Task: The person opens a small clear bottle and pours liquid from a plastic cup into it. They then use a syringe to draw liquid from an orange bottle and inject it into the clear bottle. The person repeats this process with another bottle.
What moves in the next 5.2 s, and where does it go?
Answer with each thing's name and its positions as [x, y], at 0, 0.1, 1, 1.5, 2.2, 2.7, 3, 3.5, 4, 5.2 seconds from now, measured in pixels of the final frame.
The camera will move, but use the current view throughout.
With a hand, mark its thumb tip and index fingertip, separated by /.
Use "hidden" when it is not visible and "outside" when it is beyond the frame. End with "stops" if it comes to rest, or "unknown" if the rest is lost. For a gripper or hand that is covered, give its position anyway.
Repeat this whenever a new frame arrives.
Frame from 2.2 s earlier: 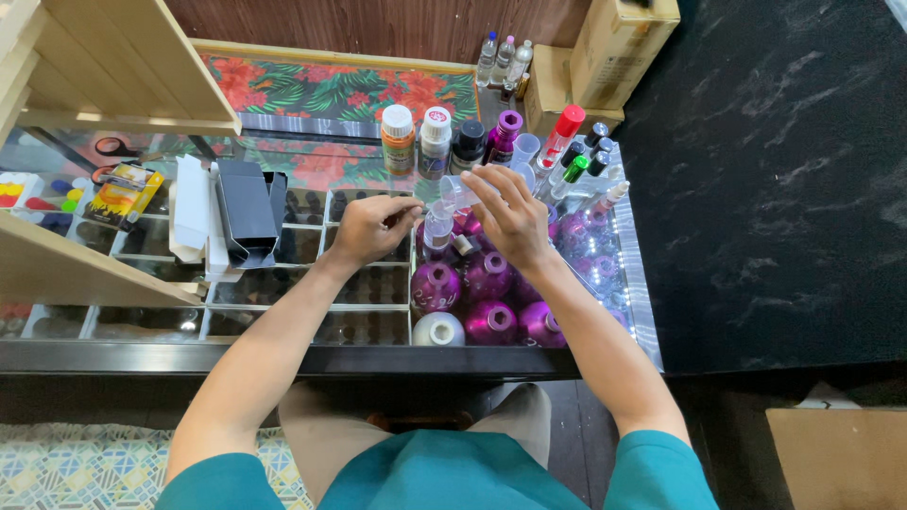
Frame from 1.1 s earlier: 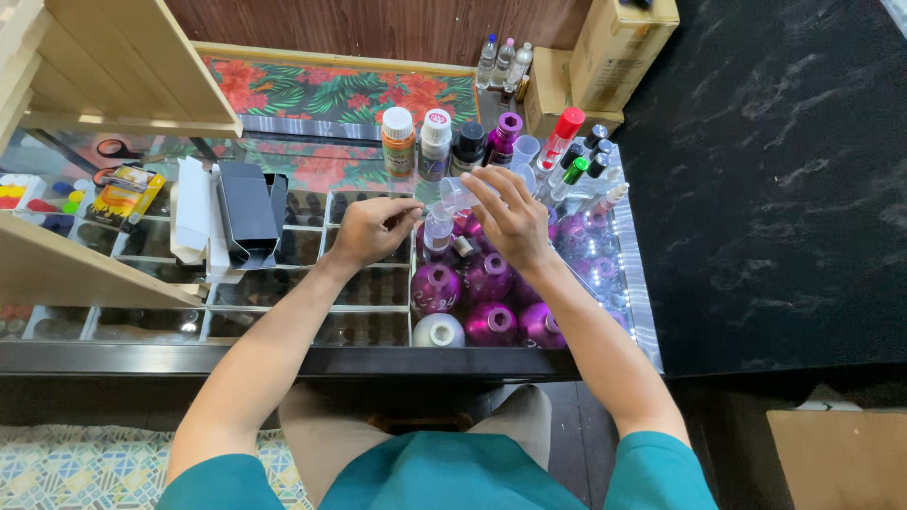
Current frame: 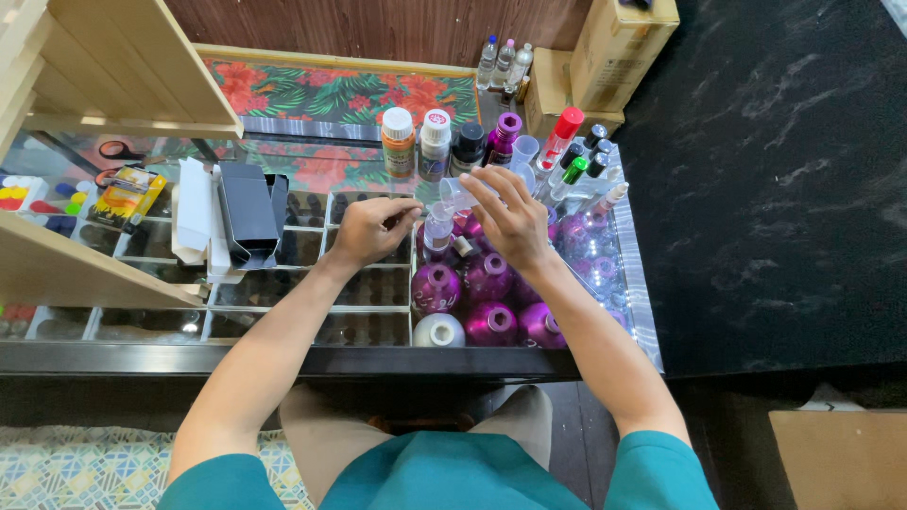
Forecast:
left hand: [419, 209]/[419, 207] [419, 210]/[420, 208] [419, 210]/[420, 208] [419, 209]/[419, 208] [418, 209]/[418, 207] [419, 209]/[417, 206] [417, 208]/[417, 207] [417, 209]/[417, 208] [419, 210]/[419, 207] [432, 239]/[430, 213]
right hand: [479, 196]/[463, 178] [478, 195]/[464, 179] [477, 196]/[463, 179] [478, 196]/[463, 180] [477, 195]/[463, 181] [480, 194]/[463, 180] [480, 194]/[461, 181] [485, 198]/[444, 190] [478, 199]/[440, 194] [458, 203]/[487, 153]

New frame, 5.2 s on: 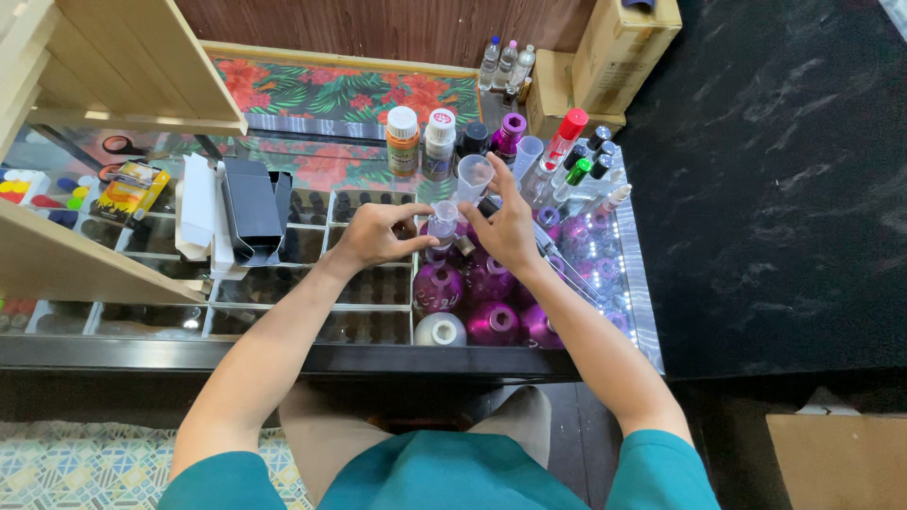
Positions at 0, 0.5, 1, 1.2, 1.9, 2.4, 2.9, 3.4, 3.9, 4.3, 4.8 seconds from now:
small clear funnel: [444, 213] [443, 211] [445, 207] [444, 207] [476, 168] [471, 161] stops
silver spray pump with cap: [463, 245] [463, 245] [463, 245] [463, 245] [463, 245] [467, 246] [471, 247] [486, 214] [468, 212] [465, 207] [461, 200]
left hand: [435, 238]/[433, 212] [433, 237]/[433, 212] [434, 237]/[434, 212] [434, 236]/[434, 212] [434, 237]/[433, 213] [434, 237]/[435, 213] [432, 237]/[432, 213] [432, 237]/[432, 214] [447, 250]/[442, 206] stops
right hand: [461, 202]/[491, 153] [453, 223]/[451, 212] [461, 211]/[459, 214] [462, 211]/[460, 215] [496, 182]/[491, 180] [469, 221]/[471, 220] [464, 254]/[464, 232] [493, 208]/[480, 208] [476, 215]/[467, 207] [455, 221]/[447, 209] [457, 213]/[461, 192]

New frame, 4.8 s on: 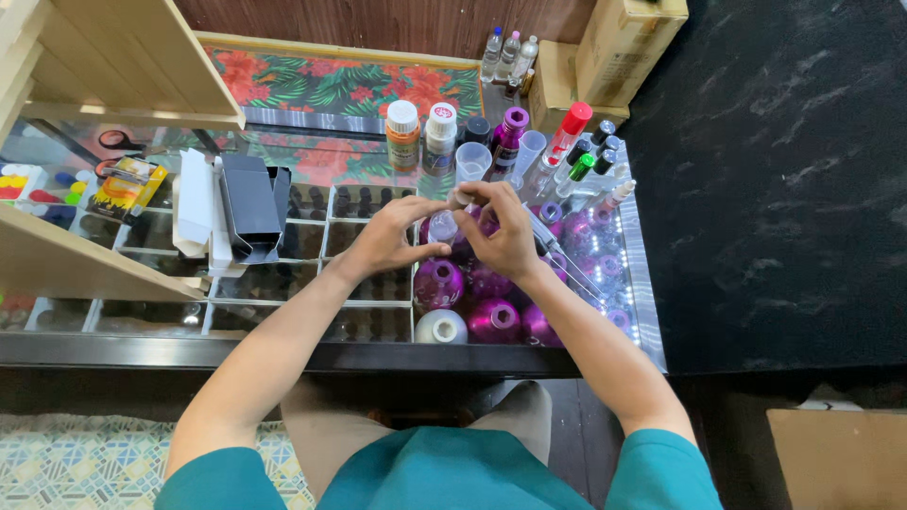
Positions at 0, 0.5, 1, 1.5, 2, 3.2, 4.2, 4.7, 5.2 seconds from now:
silver spray pump with cap: [463, 197] [479, 198] [431, 211] [434, 218] [453, 206] [481, 192] [465, 219] [457, 232] [449, 216]
left hand: [450, 251]/[449, 205] [436, 221]/[436, 190] [438, 220]/[436, 198] [441, 225]/[433, 212] [429, 206]/[423, 195] [447, 241]/[439, 207] [428, 261]/[423, 170] [430, 260]/[432, 176] [453, 248]/[453, 208]
right hand: [459, 210]/[463, 188] [479, 205]/[481, 182] [445, 221]/[445, 206] [440, 220]/[445, 217] [459, 201]/[460, 203] [478, 200]/[473, 184] [436, 241]/[432, 222] [458, 240]/[458, 222] [451, 223]/[453, 198]

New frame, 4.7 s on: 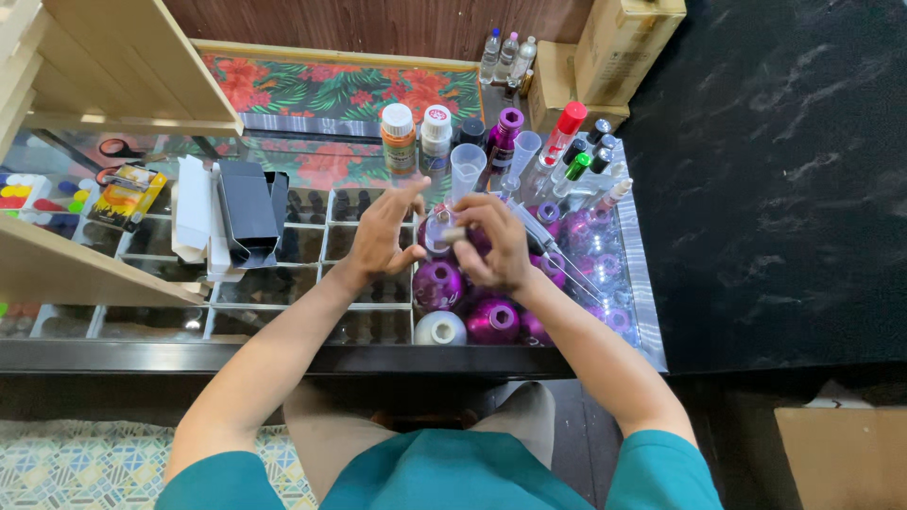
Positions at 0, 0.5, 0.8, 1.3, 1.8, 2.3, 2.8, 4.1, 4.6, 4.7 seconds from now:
small clear glass bottle: [437, 232] [436, 232] [431, 231] [423, 235] [417, 238] [415, 243] [411, 236] stops
silver spray pump with cap: [452, 234] [444, 218] [449, 219] [447, 225] [438, 234] [440, 238] [434, 236] [441, 235] [433, 226] [433, 224]
left hand: [426, 262]/[428, 178] [451, 250]/[449, 210] [452, 247]/[452, 210] [442, 249]/[444, 227] [436, 258]/[440, 245] [435, 266]/[439, 249] [435, 243]/[442, 239] [432, 236]/[438, 240] [428, 228]/[439, 232] [427, 226]/[438, 231]
right hand: [454, 241]/[453, 223] [448, 224]/[449, 200] [445, 221]/[441, 209] [448, 233]/[441, 214] [442, 240]/[434, 227] [437, 248]/[430, 232] [440, 244]/[427, 223] [422, 258]/[425, 200] [441, 227]/[450, 206] [442, 221]/[445, 203]

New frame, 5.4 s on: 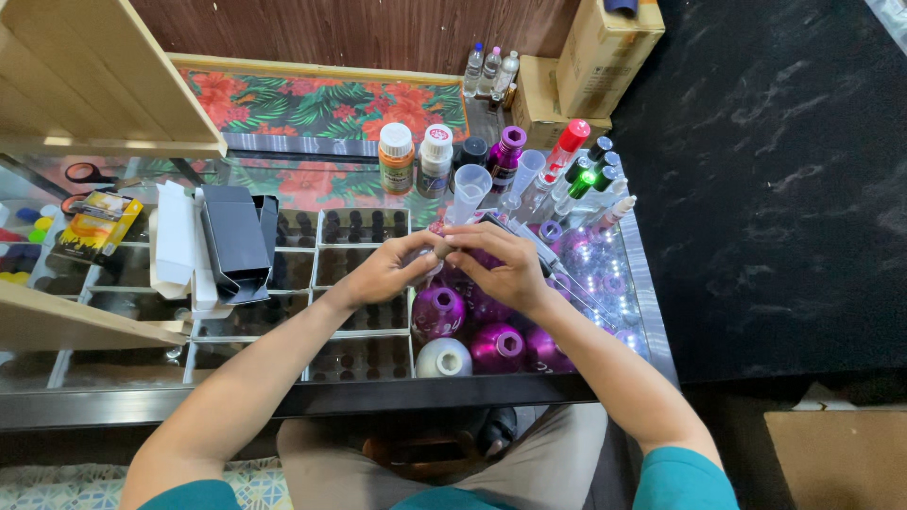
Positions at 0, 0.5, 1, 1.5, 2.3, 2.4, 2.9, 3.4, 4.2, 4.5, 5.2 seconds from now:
small clear glass bottle: [424, 265] [436, 261] [442, 271] [444, 264] [307, 194] [265, 167] [185, 146] [177, 144] [190, 141] [191, 138] [251, 142]
silver spray pump with cap: [442, 248] [442, 245] [444, 248] hidden hidden hidden hidden hidden [163, 117] [164, 114] [233, 117]
left hand: [435, 255]/[448, 254] [451, 271]/[456, 237] [446, 255]/[447, 232] [446, 253]/[449, 239] [337, 185]/[322, 165] [304, 161]/[285, 142] [241, 141]/[222, 121] [236, 147]/[211, 119] [240, 144]/[224, 118] [245, 149]/[222, 119] [246, 124]/[218, 95]
right hand: [443, 253]/[442, 243] [442, 255]/[439, 247] [444, 255]/[441, 243] [441, 272]/[437, 237] [328, 210]/[321, 160] [303, 183]/[288, 136] [227, 159]/[213, 111] [226, 164]/[210, 114] [233, 168]/[223, 117] [237, 162]/[225, 113] [265, 184]/[258, 131]

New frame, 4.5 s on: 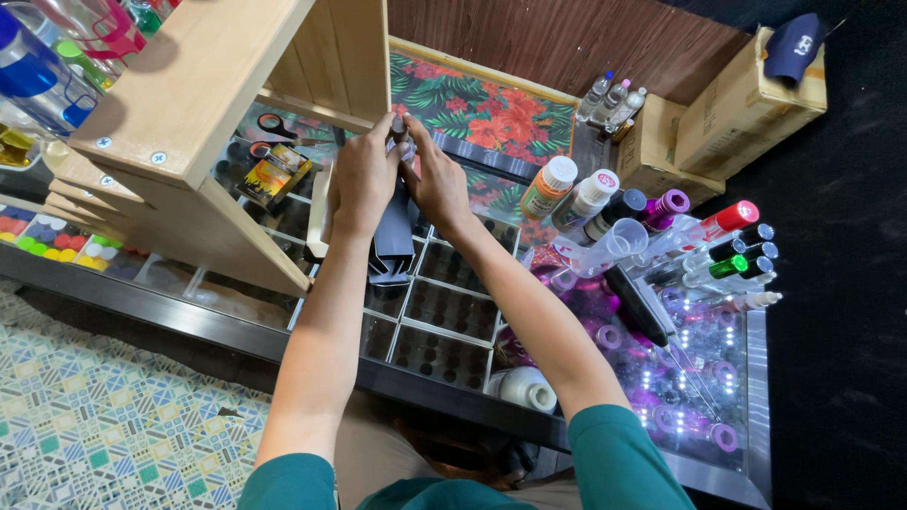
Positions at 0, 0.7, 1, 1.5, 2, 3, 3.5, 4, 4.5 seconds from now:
clear plastic measuring cylinder: [601, 252] [601, 252] [601, 252] [601, 252] [596, 240] [763, 282] stops
small clear glass bottle: [404, 147] [467, 173] [499, 187] stops
silver spray pump with cap: [398, 126] [473, 154] [511, 168] stops
orange bottle with white cap: [548, 188] [548, 188] [548, 188] [548, 188] [548, 188] [548, 188] [569, 224] [611, 288] [619, 292]
left hand: [406, 146]/[395, 114] [431, 133]/[418, 103] [524, 214]/[529, 201] [560, 261]/[555, 228] [548, 250]/[542, 239] [535, 248]/[522, 246] [558, 256]/[559, 199] [618, 314]/[625, 268] [626, 322]/[633, 277]
right hand: [399, 158]/[406, 112] [419, 186]/[432, 138] [497, 255]/[501, 227] [575, 256]/[594, 266] [586, 241]/[588, 226] [570, 243]/[579, 205] [563, 215]/[577, 196] [601, 287]/[630, 257] [607, 288]/[632, 263]

